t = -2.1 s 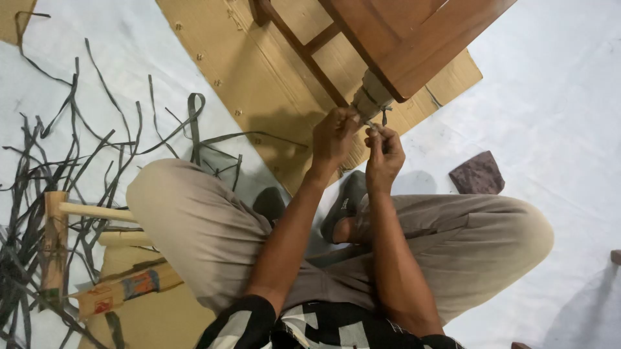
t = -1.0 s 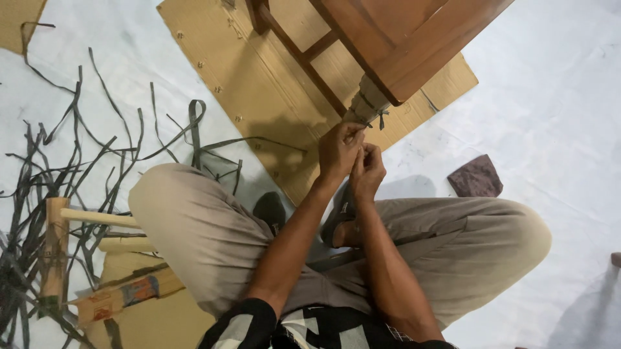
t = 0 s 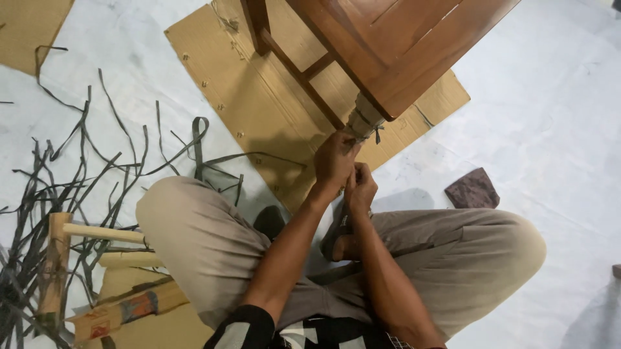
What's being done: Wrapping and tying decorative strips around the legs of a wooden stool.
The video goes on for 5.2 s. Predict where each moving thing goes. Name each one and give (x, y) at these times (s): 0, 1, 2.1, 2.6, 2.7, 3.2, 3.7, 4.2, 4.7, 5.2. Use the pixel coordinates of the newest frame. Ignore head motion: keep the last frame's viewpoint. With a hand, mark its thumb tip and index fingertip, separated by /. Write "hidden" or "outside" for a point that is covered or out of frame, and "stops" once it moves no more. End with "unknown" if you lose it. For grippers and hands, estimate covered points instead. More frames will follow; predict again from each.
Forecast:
thin black tying strip: hidden hidden (231, 176) (237, 172) (250, 175) (303, 150) (333, 167) (358, 123) (354, 127) (351, 130)
left hand: (361, 146)/(353, 140) (332, 168)/(328, 167) (263, 196)/(258, 189) (259, 187)/(254, 179) (259, 181)/(260, 175) (317, 183)/(319, 185) (328, 179)/(333, 176) (336, 124)/(340, 105) (340, 127)/(346, 115) (344, 112)/(346, 111)
right hand: (352, 167)/(350, 168) (340, 172)/(337, 177) (300, 195)/(303, 194) (297, 196)/(300, 198) (299, 196)/(302, 199) (323, 153)/(320, 155) (356, 160)/(357, 166) (383, 119)/(381, 118) (375, 122)/(370, 126) (375, 124)/(371, 125)

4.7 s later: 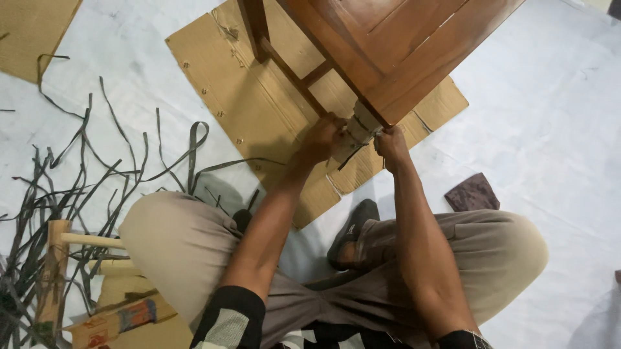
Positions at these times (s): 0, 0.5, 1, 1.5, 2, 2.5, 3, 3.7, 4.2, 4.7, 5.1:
thin black tying strip: (355, 137) (352, 139) (350, 145) (368, 147) (359, 152) (362, 151) (355, 149) (347, 156) (346, 158) (348, 154) (348, 152)
left hand: (342, 137)/(348, 125) (345, 122)/(347, 121) (342, 144)/(337, 145) (347, 153)/(345, 152) (348, 158)/(347, 156) (351, 163)/(350, 162) (354, 161)/(353, 161) (346, 158)/(345, 153) (346, 159)/(343, 158) (348, 159)/(346, 158) (343, 160)/(345, 156)
right hand: (377, 132)/(371, 136) (376, 134)/(372, 135) (382, 135)/(377, 141) (375, 152)/(371, 157) (357, 161)/(356, 164) (362, 158)/(361, 164) (346, 171)/(344, 174) (350, 169)/(350, 162) (354, 173)/(350, 172) (350, 164)/(353, 157) (351, 161)/(348, 154)

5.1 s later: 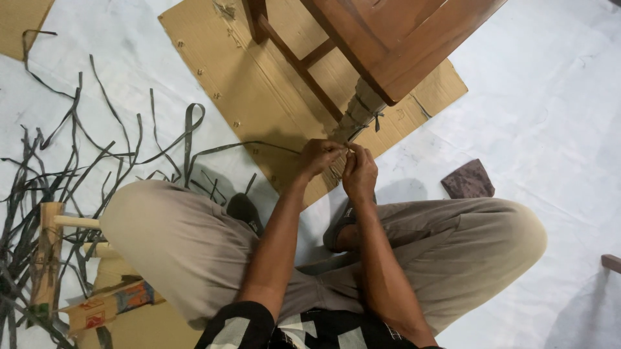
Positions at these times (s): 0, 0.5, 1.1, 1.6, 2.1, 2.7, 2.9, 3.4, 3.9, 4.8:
left hand: (341, 153)/(343, 149) (339, 150)/(337, 151) (343, 139)/(343, 140) (344, 145)/(343, 136) (335, 142)/(333, 140) (330, 134)/(328, 137) (333, 145)/(339, 144) (335, 150)/(341, 149) (343, 134)/(342, 144) (347, 139)/(345, 138)
right hand: (350, 154)/(348, 147) (346, 150)/(345, 148) (348, 147)/(348, 147) (348, 147)/(348, 148) (359, 143)/(362, 142) (369, 139)/(370, 140) (366, 141)/(368, 142) (352, 146)/(349, 140) (350, 142)/(350, 140) (352, 141)/(356, 141)

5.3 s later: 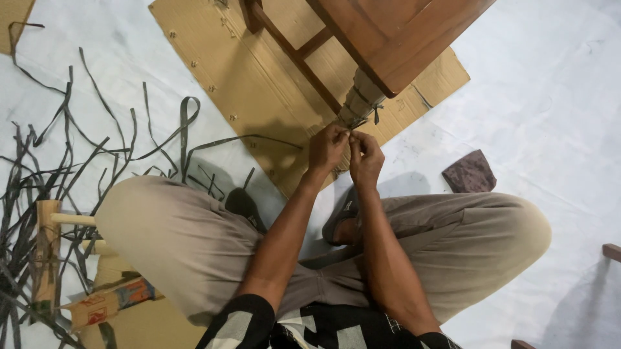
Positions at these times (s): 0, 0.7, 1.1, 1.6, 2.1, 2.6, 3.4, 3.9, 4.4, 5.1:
thin dark tying strip: hidden hidden hidden hidden hidden hidden (208, 173) (202, 174) (282, 143) (350, 161)
left hand: (347, 134)/(346, 133) (346, 136)/(347, 131) (340, 130)/(340, 127) (336, 128)/(338, 127) (337, 139)/(336, 135) (306, 152)/(305, 151) (228, 184)/(222, 180) (228, 167)/(230, 164) (281, 136)/(279, 132) (329, 129)/(329, 125)
right hand: (353, 139)/(353, 134) (352, 139)/(350, 134) (358, 138)/(357, 132) (367, 135)/(371, 138) (357, 152)/(357, 149) (336, 168)/(335, 170) (298, 175)/(299, 175) (294, 171)/(298, 171) (294, 149)/(291, 153) (402, 147)/(395, 150)

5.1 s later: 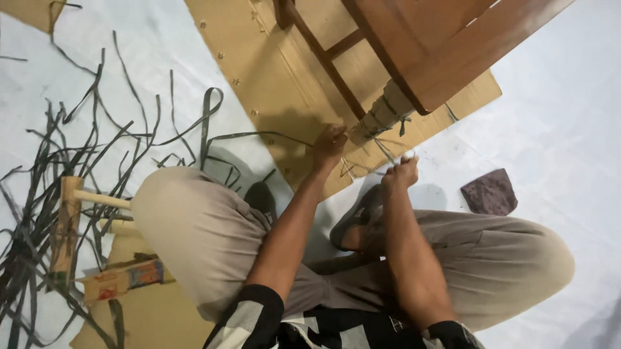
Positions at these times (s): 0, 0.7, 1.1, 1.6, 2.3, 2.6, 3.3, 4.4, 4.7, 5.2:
thin dark tying strip: (364, 167) (387, 161) (386, 159) (363, 142) (357, 146) (361, 146) (359, 147) (357, 146) (359, 146) (356, 142)
left hand: (347, 133)/(346, 129) (363, 129)/(364, 107) (348, 125)/(347, 121) (344, 140)/(342, 144) (359, 151)/(355, 147) (359, 154)/(355, 148) (353, 152)/(352, 152) (356, 151)/(354, 146) (356, 151)/(360, 144) (349, 146)/(347, 145)
right hand: (417, 157)/(409, 159) (382, 134)/(387, 138) (390, 125)/(390, 129) (382, 139)/(382, 142) (355, 161)/(352, 161) (373, 154)/(372, 150) (365, 149)/(363, 146) (362, 150)/(364, 146) (362, 150)/(362, 153) (368, 147)/(371, 147)

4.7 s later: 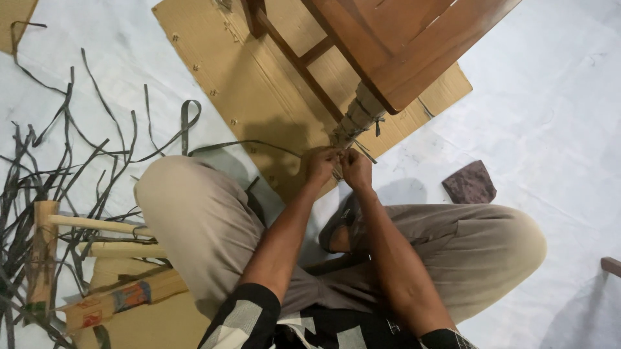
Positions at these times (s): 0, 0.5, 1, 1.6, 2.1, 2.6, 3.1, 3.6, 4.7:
left hand: (339, 157)/(342, 150) (330, 152)/(328, 152) (326, 147)/(325, 151) (327, 157)/(334, 152) (333, 158)/(338, 157) (339, 149)/(338, 150) (340, 147)/(339, 149) (338, 146)/(339, 148) (335, 143)/(332, 143)
right hand: (344, 155)/(344, 159) (349, 153)/(352, 152) (360, 147)/(364, 150) (343, 169)/(341, 161) (342, 156)/(343, 151) (344, 154)/(345, 153) (343, 153)/(345, 154) (344, 149)/(345, 153) (344, 152)/(348, 149)

